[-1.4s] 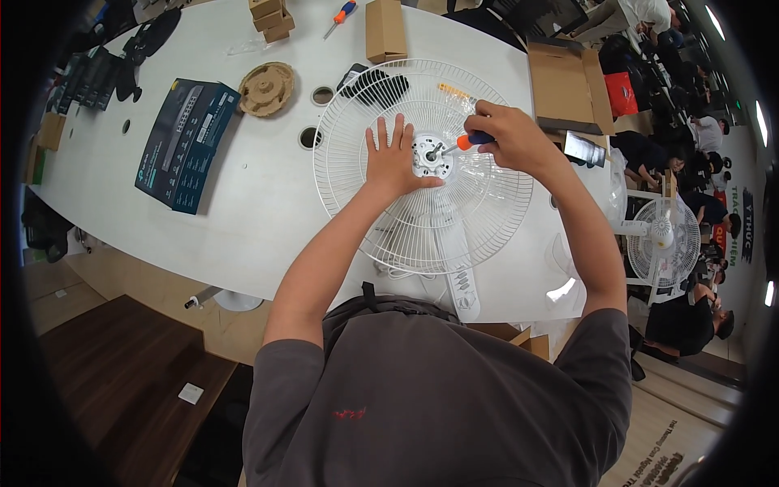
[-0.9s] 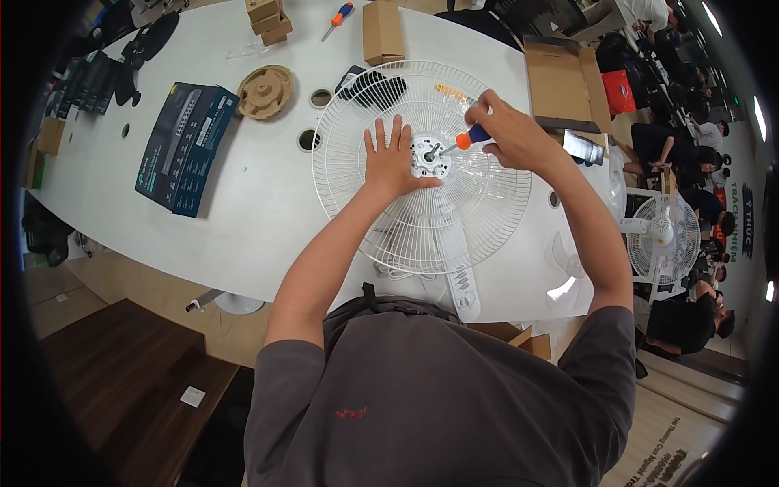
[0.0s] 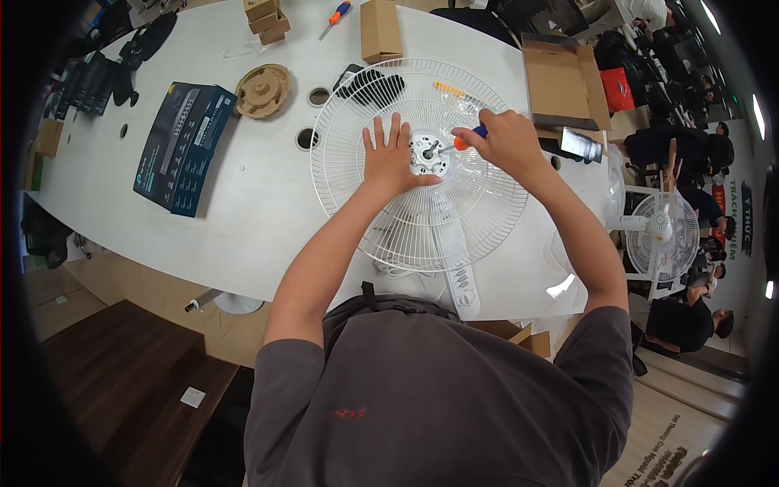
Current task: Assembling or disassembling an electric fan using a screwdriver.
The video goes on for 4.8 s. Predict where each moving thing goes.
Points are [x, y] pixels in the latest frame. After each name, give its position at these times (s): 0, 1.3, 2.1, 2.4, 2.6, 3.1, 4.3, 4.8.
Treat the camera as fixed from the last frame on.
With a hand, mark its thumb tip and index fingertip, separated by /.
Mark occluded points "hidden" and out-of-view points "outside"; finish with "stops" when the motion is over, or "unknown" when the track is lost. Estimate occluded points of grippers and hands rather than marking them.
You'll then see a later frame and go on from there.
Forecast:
orange and blue screwdriver: [463, 142] [457, 140] [462, 138] [458, 142] [459, 142] [465, 137] [479, 136] [501, 167]
right hand: [469, 146]/[481, 119] [467, 142]/[474, 121] [473, 140]/[473, 115] [479, 148]/[468, 135] [474, 149]/[474, 136] [471, 142]/[480, 116] [486, 149]/[503, 139] [498, 180]/[513, 177]

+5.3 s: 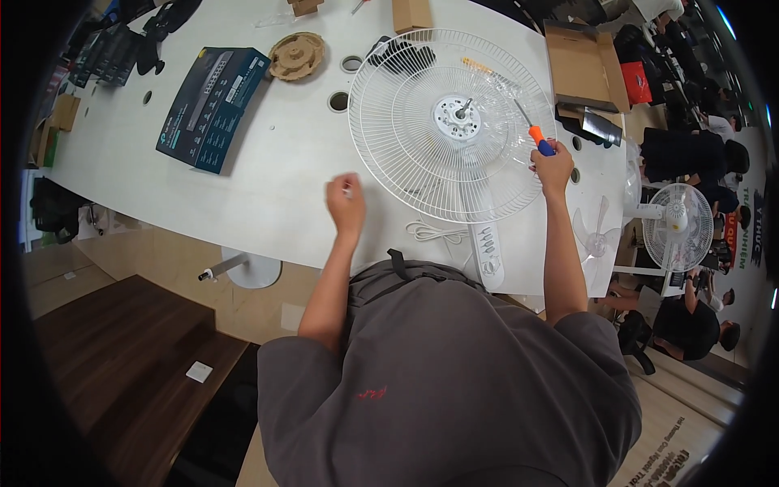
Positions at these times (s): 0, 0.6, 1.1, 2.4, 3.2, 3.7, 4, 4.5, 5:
orange and blue screwdriver: [537, 134] [536, 140] [535, 139] [530, 143] [531, 153] [532, 151] [533, 151] [539, 144] [495, 99]
small metal screw: hidden hidden hidden [351, 201] [441, 110] [438, 114] [445, 117] hidden hidden
left hand: [354, 176]/[353, 174] [430, 186]/[429, 186] [422, 207]/[422, 199] [356, 201]/[352, 200] [445, 116]/[460, 102] [439, 118]/[453, 102] [437, 128]/[442, 110] [456, 168]/[434, 102] [459, 166]/[438, 101]
right hand: [537, 152]/[543, 146] [535, 156]/[542, 154] [534, 155]/[541, 154] [530, 158]/[539, 158] [529, 166]/[541, 165] [530, 165]/[543, 163] [530, 164]/[542, 163] [537, 154]/[551, 151] [506, 108]/[506, 95]

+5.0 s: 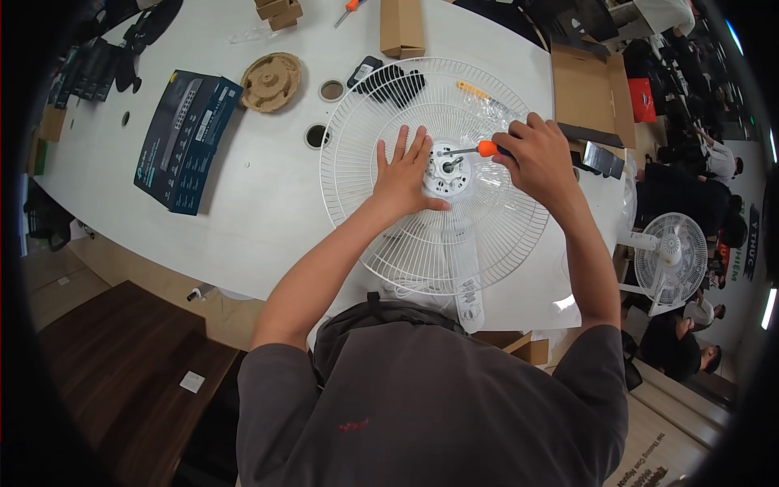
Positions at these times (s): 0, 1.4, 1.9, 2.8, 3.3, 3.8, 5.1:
orange and blue screwdriver: [487, 149] [464, 145] [468, 142] [472, 141] [466, 138] [467, 135] [459, 138]
right hand: [499, 160]/[501, 144] [487, 142]/[487, 143] [493, 138]/[488, 138] [499, 147]/[486, 122] [482, 141]/[486, 107] [474, 134]/[491, 103] [451, 133]/[467, 107]

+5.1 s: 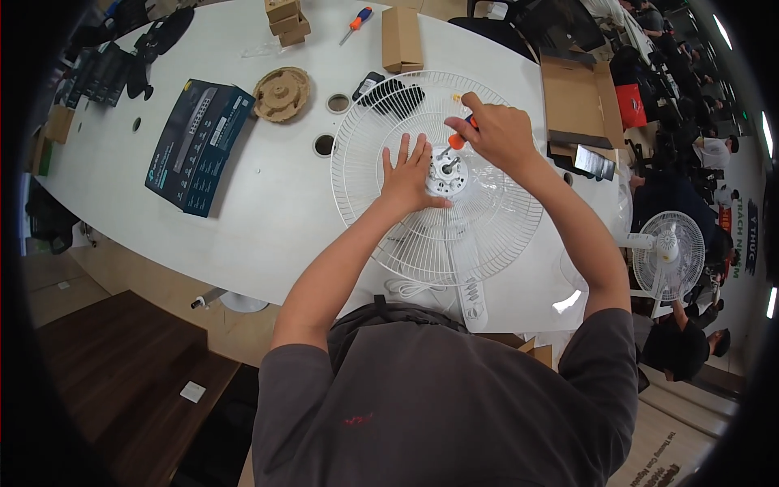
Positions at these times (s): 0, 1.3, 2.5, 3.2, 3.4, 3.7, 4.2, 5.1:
right hand: [451, 135]/[464, 112] [464, 142]/[471, 125] [470, 147]/[482, 120] [473, 149]/[485, 119] [477, 157]/[480, 131] [466, 153]/[492, 116] [472, 161]/[485, 130] [467, 149]/[493, 125]

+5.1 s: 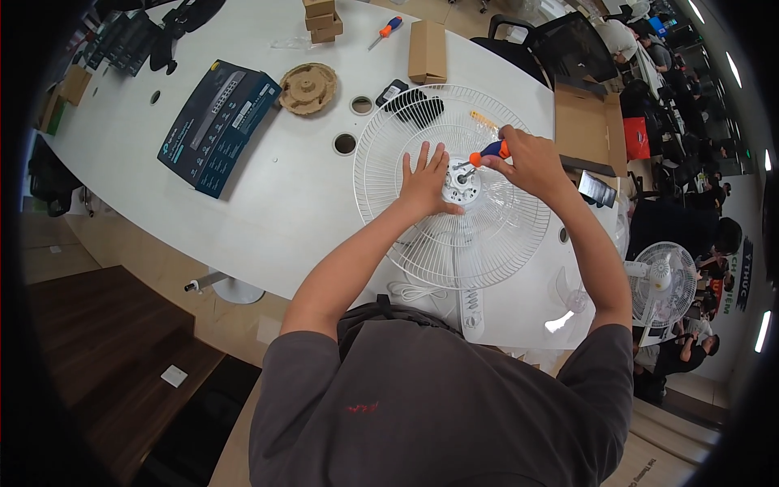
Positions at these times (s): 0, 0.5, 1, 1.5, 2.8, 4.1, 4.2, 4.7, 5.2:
orange and blue screwdriver: [477, 158] [478, 161] [479, 158] [477, 160] [479, 156] [519, 283] stops
right hand: [483, 163]/[508, 143] [494, 166]/[502, 148] [499, 166]/[501, 143] [484, 156]/[511, 154] [486, 158]/[498, 146] [513, 289]/[517, 293] [513, 287]/[520, 291] [447, 263]/[485, 240] [441, 259]/[468, 234]

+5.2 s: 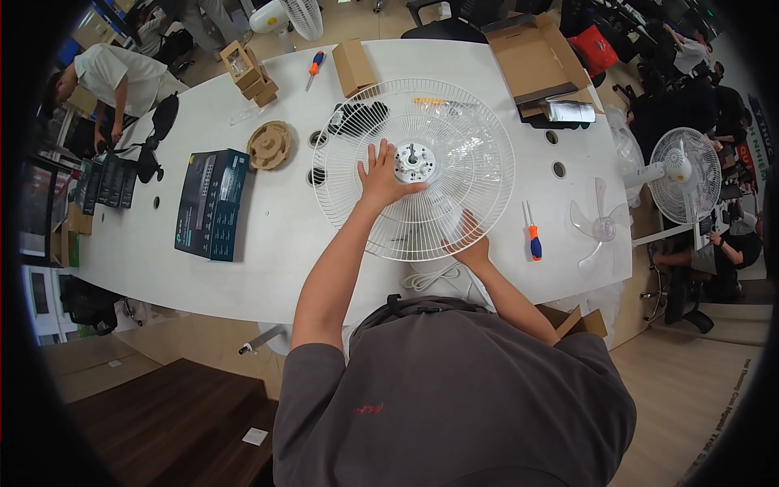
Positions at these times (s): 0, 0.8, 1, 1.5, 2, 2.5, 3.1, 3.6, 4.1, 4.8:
white fan body with wire grille: [415, 168] [414, 167] [415, 165] [416, 168] [416, 167] [416, 172] [418, 169] [412, 171] [367, 201] [324, 261]
right hand: [443, 241]/[458, 208] [442, 236]/[458, 208] [443, 234]/[460, 207] [449, 230]/[465, 209] [442, 237]/[452, 205] [436, 240]/[445, 206] [428, 223]/[448, 185] [430, 224]/[445, 190] [408, 247]/[413, 205] [378, 282]/[361, 246]

